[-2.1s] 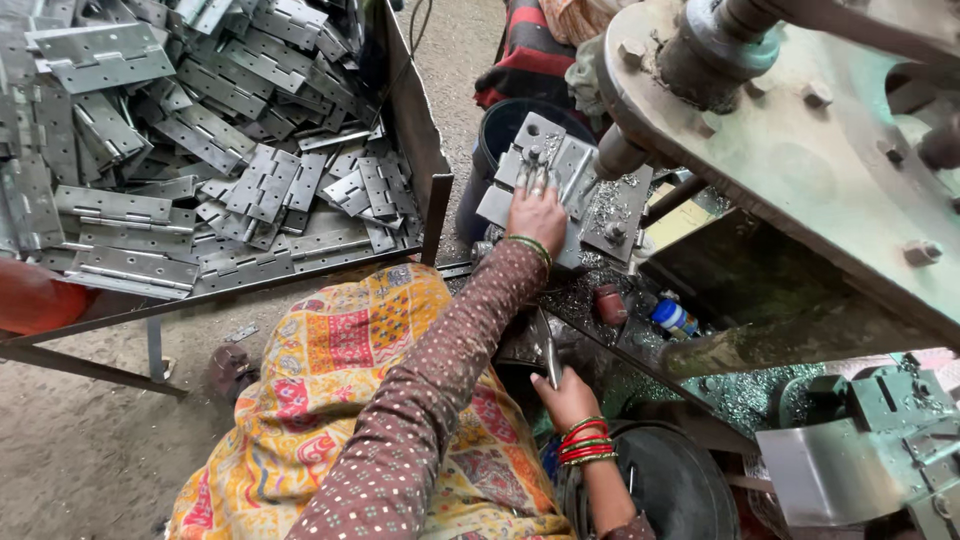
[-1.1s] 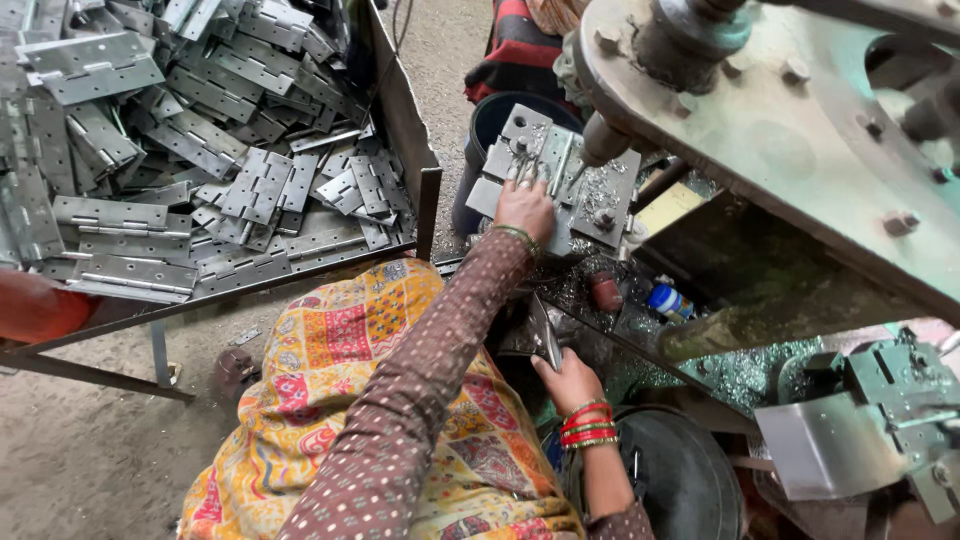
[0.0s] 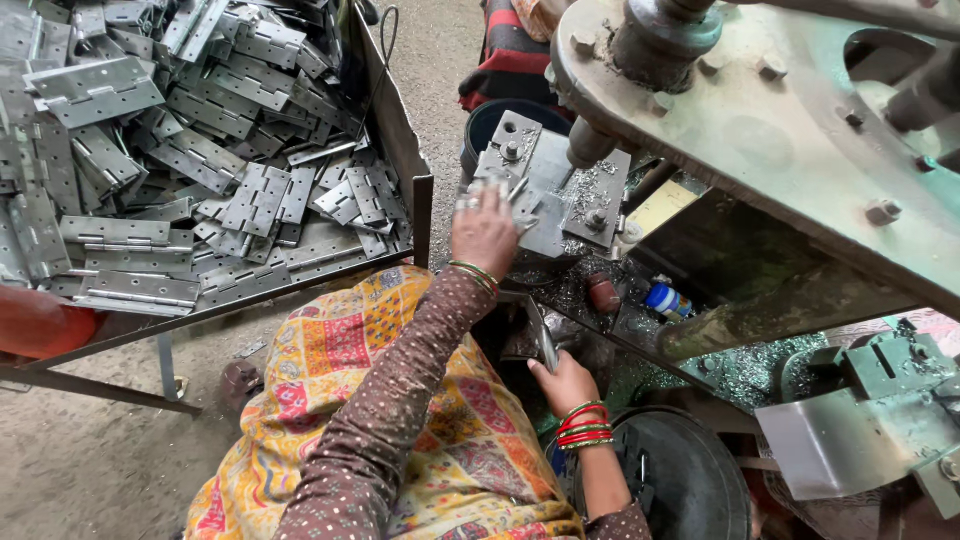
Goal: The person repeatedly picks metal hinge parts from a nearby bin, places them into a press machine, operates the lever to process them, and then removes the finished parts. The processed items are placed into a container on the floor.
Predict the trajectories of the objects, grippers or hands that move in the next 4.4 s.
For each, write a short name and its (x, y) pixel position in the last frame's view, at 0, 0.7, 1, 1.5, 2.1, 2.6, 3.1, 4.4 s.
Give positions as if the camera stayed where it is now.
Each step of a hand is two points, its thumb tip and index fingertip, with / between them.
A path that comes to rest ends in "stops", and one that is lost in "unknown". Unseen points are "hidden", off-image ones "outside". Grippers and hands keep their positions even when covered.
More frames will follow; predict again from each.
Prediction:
metal press lever: (542, 330) (532, 350) (537, 342) (531, 338) (527, 342) (533, 344) (538, 332) (543, 337)
steel butt hinge: (507, 199) (540, 211) (538, 212) (537, 207) (538, 202) (540, 190) (534, 189) (547, 161)
left hand: (520, 231)/(496, 204) (536, 234)/(530, 221) (527, 236)/(521, 227) (529, 236)/(523, 226) (522, 237)/(517, 228) (536, 215)/(527, 206) (528, 225)/(524, 217) (540, 202)/(535, 198)
right hand: (531, 362)/(551, 365) (519, 373)/(537, 379) (526, 369)/(546, 375) (521, 370)/(540, 375) (511, 375)/(528, 375) (526, 369)/(544, 376) (533, 364)/(553, 370) (534, 373)/(557, 381)

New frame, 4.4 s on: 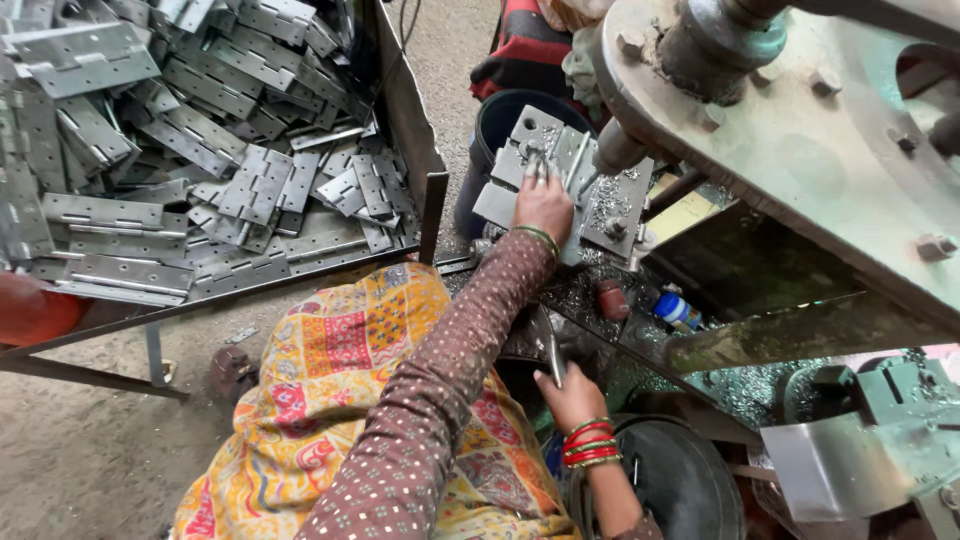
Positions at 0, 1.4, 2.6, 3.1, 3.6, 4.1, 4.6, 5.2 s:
metal press lever: (550, 342) (551, 325) (542, 313) (542, 329) (541, 337) (548, 331) (530, 350) (535, 350)
steel butt hinge: (375, 185) (367, 157) (342, 187) (400, 173) (545, 231) (557, 209) (554, 212) (560, 195)
left hand: (557, 205)/(551, 200) (387, 190)/(370, 181) (338, 215)/(326, 200) (382, 204)/(386, 185) (542, 272)/(546, 239) (544, 255)/(540, 235) (543, 240)/(541, 228) (548, 229)/(544, 218)
right hand: (540, 380)/(562, 387) (544, 367)/(558, 381) (538, 359)/(554, 372) (534, 369)/(557, 377) (532, 372)/(557, 380) (538, 369)/(563, 375) (522, 377)/(539, 379) (525, 380)/(542, 384)

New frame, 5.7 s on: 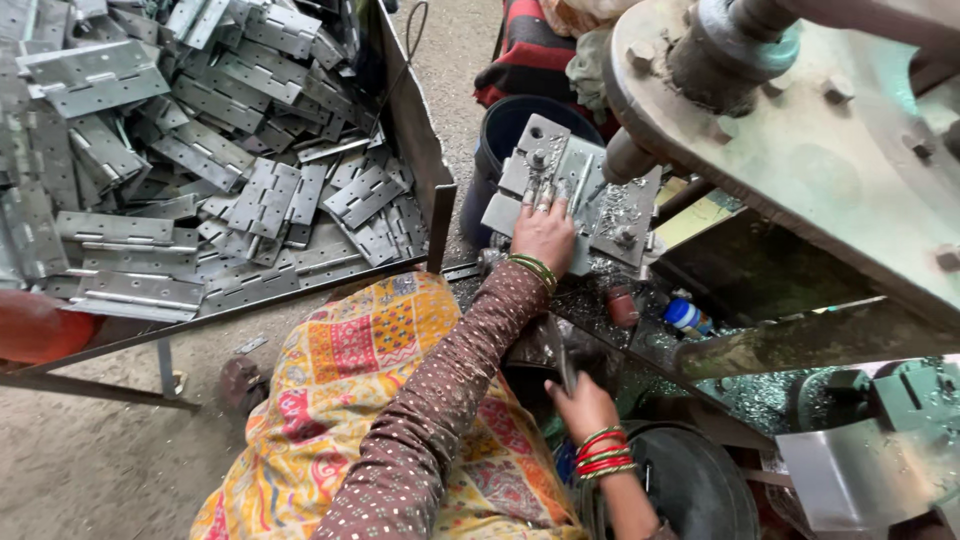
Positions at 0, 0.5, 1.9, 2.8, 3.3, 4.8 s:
metal press lever: (558, 348) (553, 358) (553, 346) (558, 343) (557, 345) (538, 359)
steel butt hinge: (576, 187) (575, 191) (572, 180) (558, 192) (531, 229) (563, 226)
left hand: (561, 235)/(558, 231) (556, 233)/(556, 231) (559, 221)/(552, 224) (575, 200)/(565, 199) (540, 245)/(507, 200) (551, 257)/(545, 246)
right hand: (550, 387)/(572, 392) (545, 395)/(568, 404) (543, 385)/(564, 395) (550, 381)/(568, 385) (549, 384)/(568, 389) (524, 389)/(539, 388)

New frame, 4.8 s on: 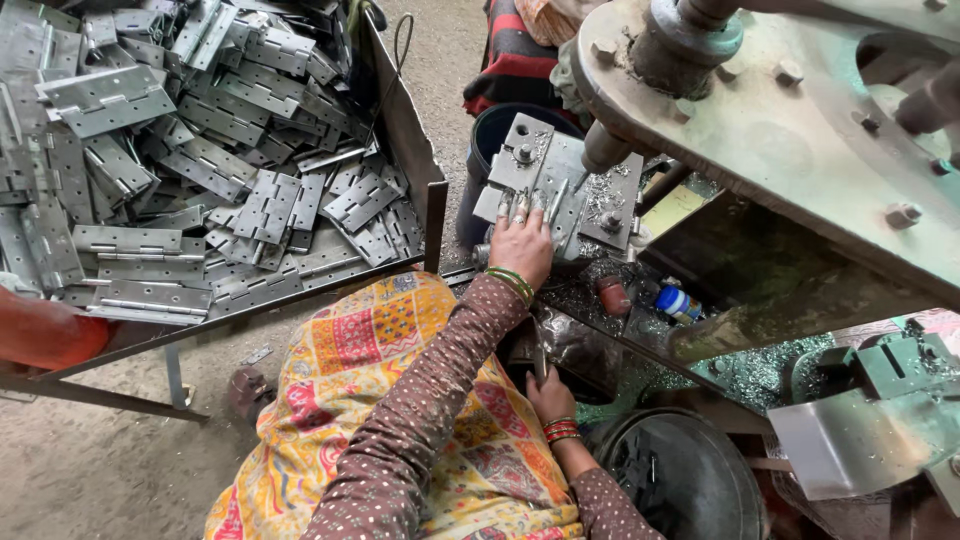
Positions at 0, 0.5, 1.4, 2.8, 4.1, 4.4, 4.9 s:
metal press lever: (538, 345) (534, 340) (539, 343) (546, 344) (548, 321) (549, 328) (549, 336)
steel butt hinge: (552, 210) (547, 191) (558, 167) (567, 156) stops
steel butt hinge: (362, 201) (362, 201) (362, 201) (362, 201) (359, 188) (494, 195) (549, 227)
left hand: (542, 240)/(536, 231) (542, 218)/(536, 208) (550, 214)/(547, 209) (535, 210)/(533, 201) (352, 198)/(334, 191) (492, 249)/(495, 232) (542, 259)/(535, 245)
right hand: (526, 375)/(541, 374) (529, 369)/(543, 372) (532, 372)/(548, 375) (535, 371)/(553, 377) (542, 363)/(556, 378) stops

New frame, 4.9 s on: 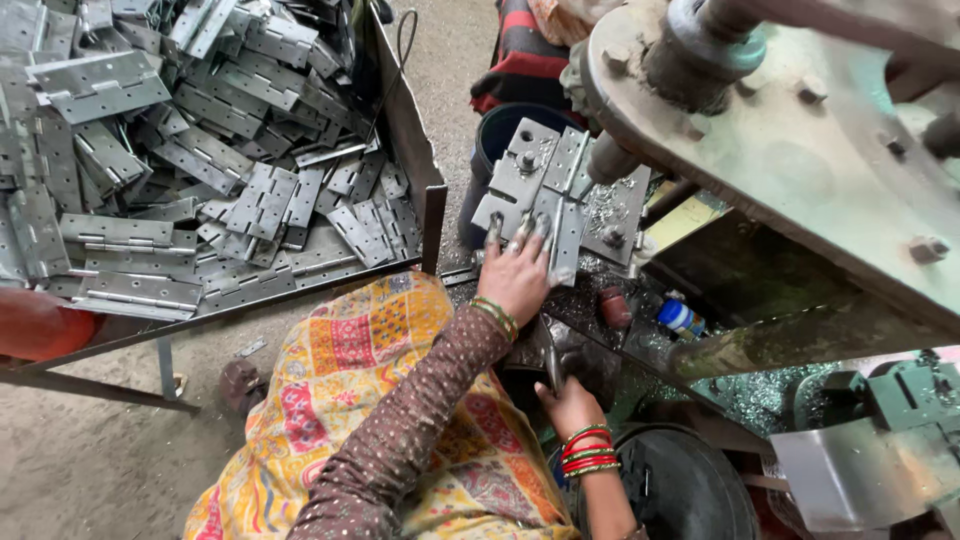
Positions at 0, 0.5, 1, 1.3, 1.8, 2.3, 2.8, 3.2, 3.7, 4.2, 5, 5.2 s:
steel butt hinge: (552, 237) (559, 219) (563, 223) (559, 223) (560, 218) (562, 189) (565, 181) (564, 183) (572, 165) (556, 223) (530, 210) (542, 215)
left hand: (543, 271)/(536, 255) (555, 252)/(544, 240) (551, 252)/(543, 240) (546, 251)/(537, 242) (541, 255)/(535, 243) (550, 226)/(544, 215) (557, 228)/(551, 222) (551, 229)/(548, 221) (560, 203)/(556, 202) (541, 276)/(540, 261) (554, 228)/(552, 206) (559, 244)/(517, 214)
right hand: (538, 383)/(561, 393) (530, 384)/(546, 388) (534, 381)/(547, 386) (539, 381)/(557, 386) (522, 384)/(537, 387) (530, 380)/(544, 386) (544, 383)/(565, 396) (531, 388)/(548, 396) (530, 382)/(546, 389) (541, 379)/(561, 389) stops

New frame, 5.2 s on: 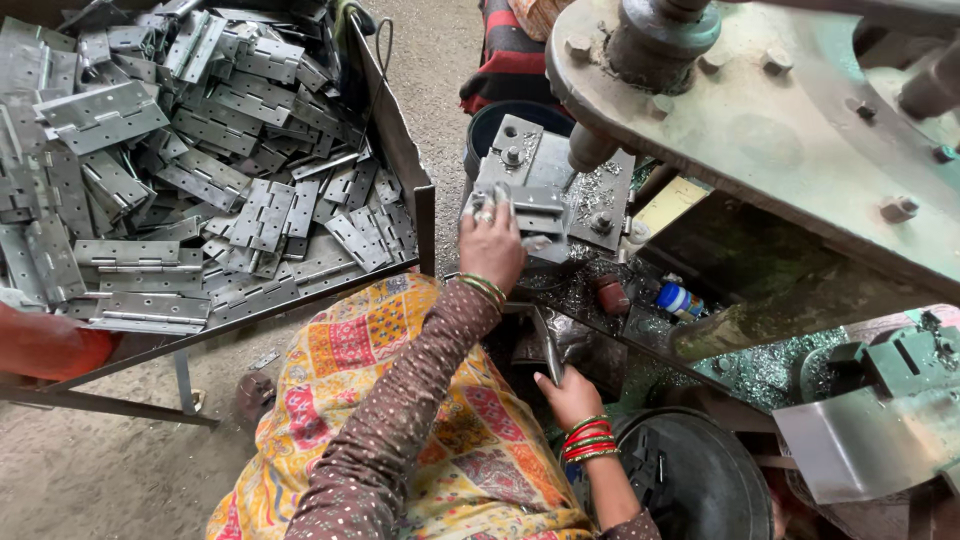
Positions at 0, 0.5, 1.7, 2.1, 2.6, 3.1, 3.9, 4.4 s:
metal press lever: (545, 334) (544, 338) (540, 352) (545, 343) (548, 349) (534, 353) (549, 348) (559, 326)
steel butt hinge: (523, 212) (522, 220) (551, 218) (550, 197) (552, 199) (553, 177) (571, 159) (578, 160)
left hand: (542, 238)/(500, 212) (520, 246)/(494, 220) (538, 247)/(528, 237) (537, 229)/(529, 224) (534, 235)/(531, 226) (538, 228)/(537, 220) (525, 231)/(532, 208) (286, 237)/(251, 202)
right hand: (537, 375)/(559, 384) (535, 376)/(555, 385) (526, 377)/(542, 379) (541, 376)/(563, 384) (539, 385)/(564, 392) (523, 382)/(541, 385) (536, 378)/(553, 382) (559, 381)/(574, 394)

